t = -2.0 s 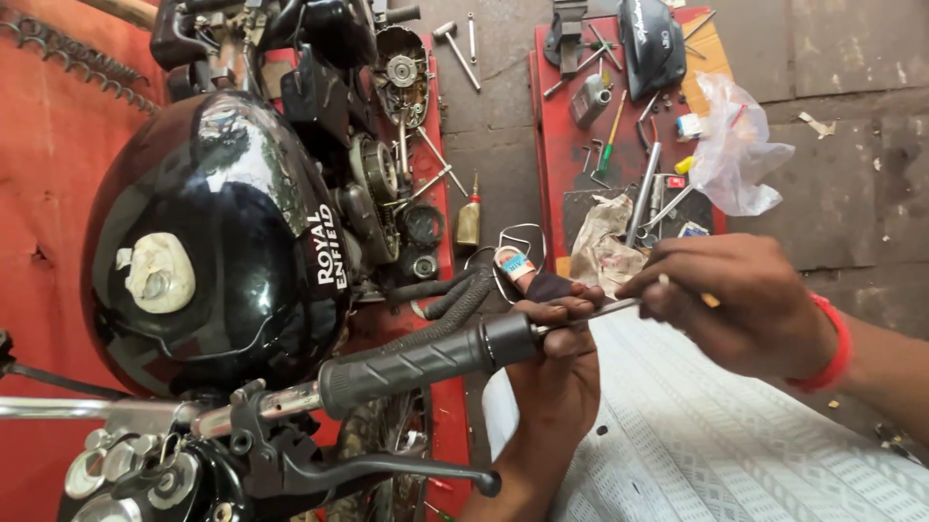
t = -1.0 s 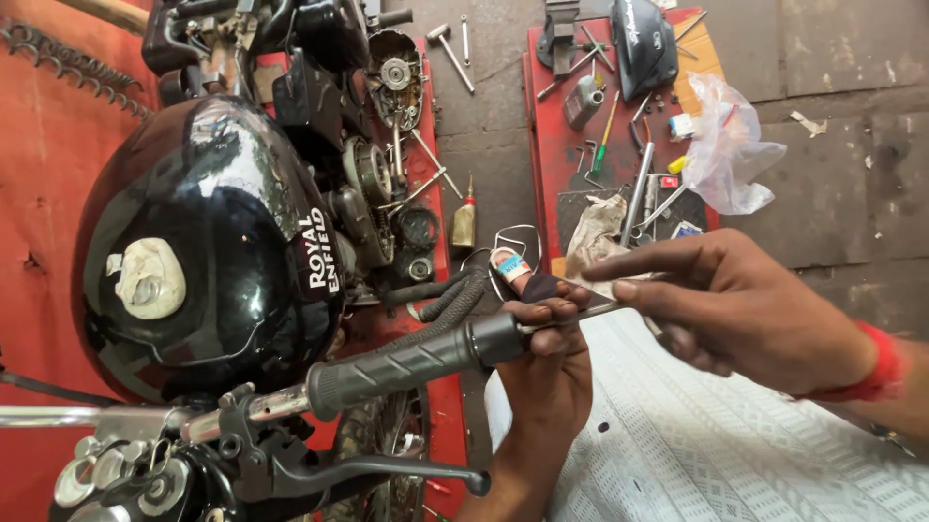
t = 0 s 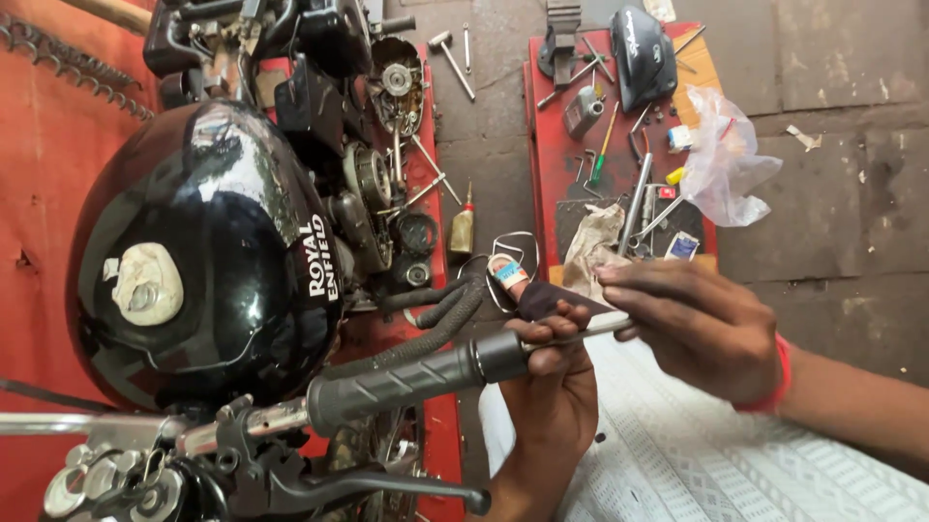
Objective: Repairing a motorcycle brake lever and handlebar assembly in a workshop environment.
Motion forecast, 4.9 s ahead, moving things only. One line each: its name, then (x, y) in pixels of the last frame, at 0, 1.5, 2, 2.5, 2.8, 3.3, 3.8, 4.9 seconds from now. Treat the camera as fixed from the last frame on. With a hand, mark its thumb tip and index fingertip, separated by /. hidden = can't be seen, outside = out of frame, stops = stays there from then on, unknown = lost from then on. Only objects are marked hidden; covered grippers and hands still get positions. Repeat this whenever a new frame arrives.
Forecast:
silver L-shaped Allen key: (592, 329) (595, 333) (596, 332) (590, 330) (607, 325) (593, 330) (589, 337) (572, 329)
left hand: (543, 360)/(542, 335) (561, 360)/(548, 328) (554, 359)/(544, 328) (548, 352)/(543, 321) (548, 354)/(542, 329) (563, 351)/(553, 330) (581, 348)/(574, 339) (538, 366)/(496, 300)
right hand: (613, 329)/(613, 275) (658, 338)/(636, 305) (627, 299)/(610, 306) (645, 316)/(644, 323) (650, 317)/(621, 301) (632, 298)/(641, 319) (635, 332)/(624, 293) (636, 299)/(587, 315)

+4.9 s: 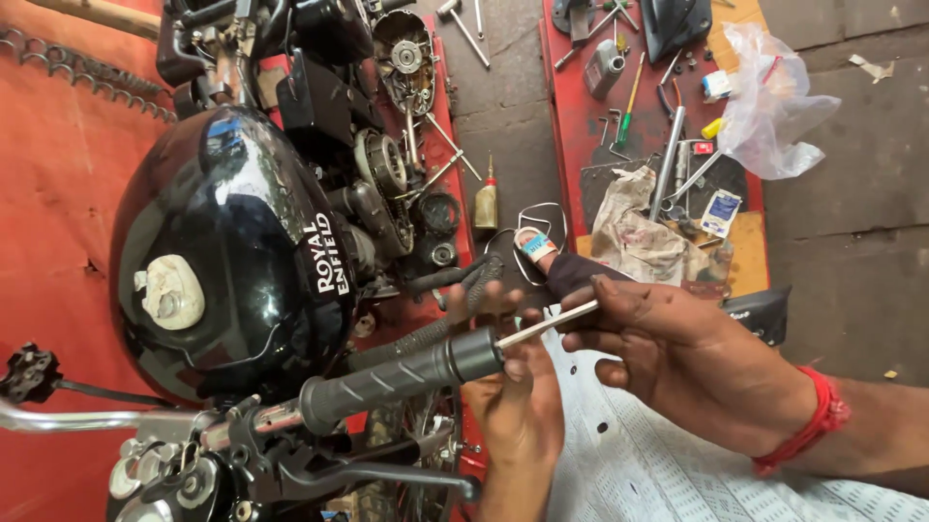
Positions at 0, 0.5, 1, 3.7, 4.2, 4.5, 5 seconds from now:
silver L-shaped Allen key: (552, 322) (558, 327) (565, 332) hidden (546, 315) (555, 304) (550, 334)
left hand: (515, 362)/(476, 294) (496, 382)/(460, 324) (513, 370)/(493, 368) unknown
right hand: (616, 289)/(568, 306) (629, 291)/(563, 294) (635, 281)/(595, 302) (549, 315)/(549, 298) (558, 323)/(542, 300) (564, 312)/(544, 299) (554, 332)/(541, 349)

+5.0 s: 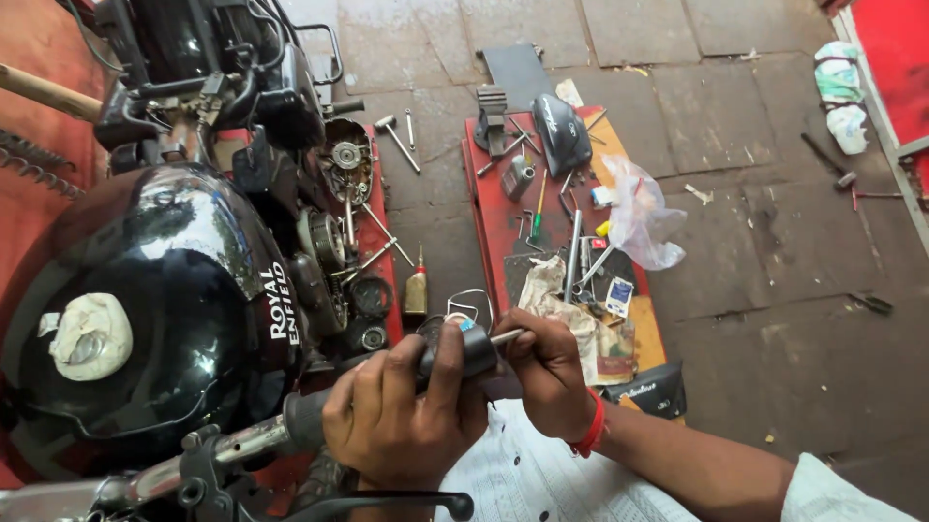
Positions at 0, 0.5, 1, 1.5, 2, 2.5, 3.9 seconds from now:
silver L-shaped Allen key: (508, 336) (504, 341) (500, 327) (514, 316) (501, 316) (509, 304) (530, 263)
left hand: (470, 359)/(451, 319) (469, 361)/(447, 320) (480, 350)/(459, 311) (479, 343)/(451, 304) (466, 342)/(461, 297) (468, 334)/(450, 295) outside
right hand: (514, 329)/(499, 357) (516, 334)/(503, 368) (514, 335)/(494, 339) (518, 317)/(495, 318) (518, 313)/(492, 339) (523, 304)/(494, 316) (530, 251)/(536, 272)

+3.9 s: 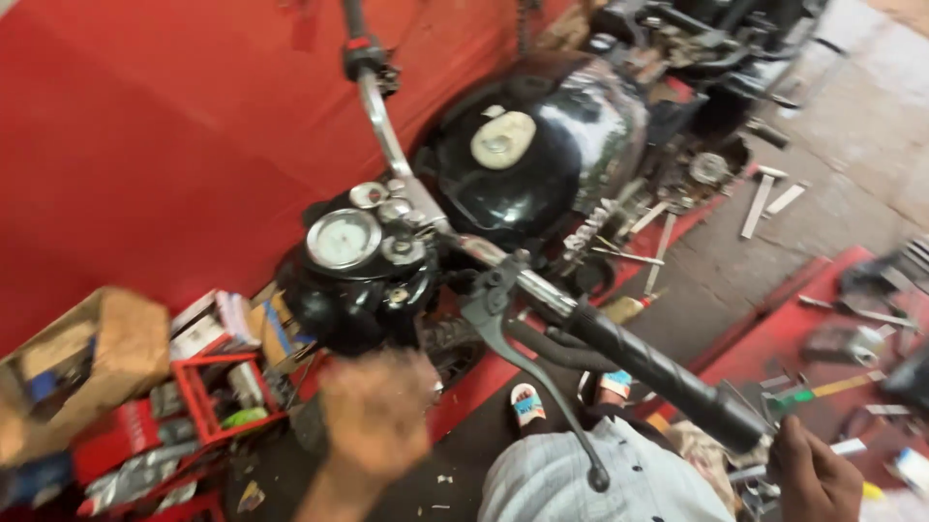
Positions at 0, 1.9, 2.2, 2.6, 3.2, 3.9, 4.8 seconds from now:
left hand: (448, 384)/(449, 373) outside/(200, 515) outside outside outside/(335, 508) outside outside
right hand: (791, 426)/(767, 444) (715, 456)/(735, 457) (692, 498)/(713, 510) (641, 482)/(658, 497) (655, 469)/(672, 480) (632, 396)/(642, 412) outside/(402, 507)

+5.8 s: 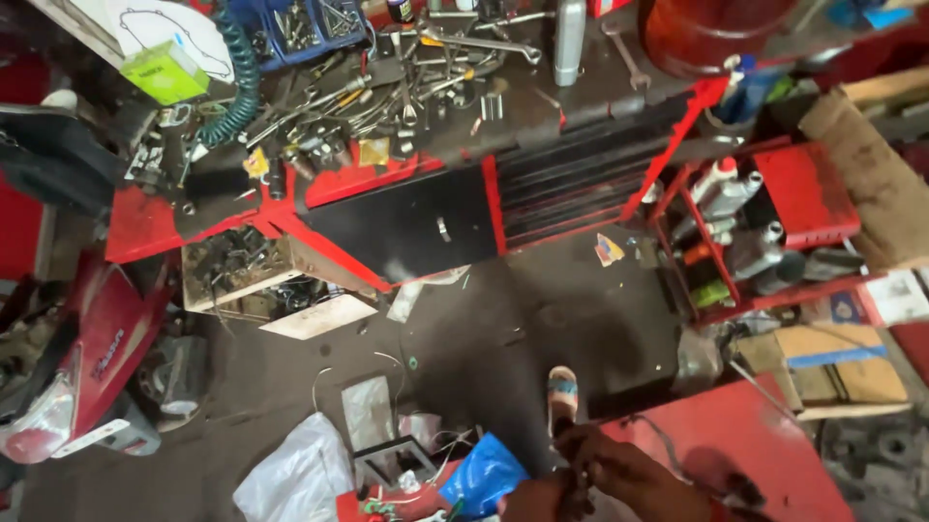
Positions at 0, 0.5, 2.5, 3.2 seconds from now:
silver L-shaped Allen key: hidden hidden (597, 186) (682, 214)
left hand: (573, 481)/(573, 466) (604, 316)/(603, 313) (596, 192)/(602, 185) (678, 228)/(671, 226)
right hand: (592, 468)/(580, 470) (636, 315)/(627, 316) (505, 478)/(495, 476) (488, 415)/(476, 411)

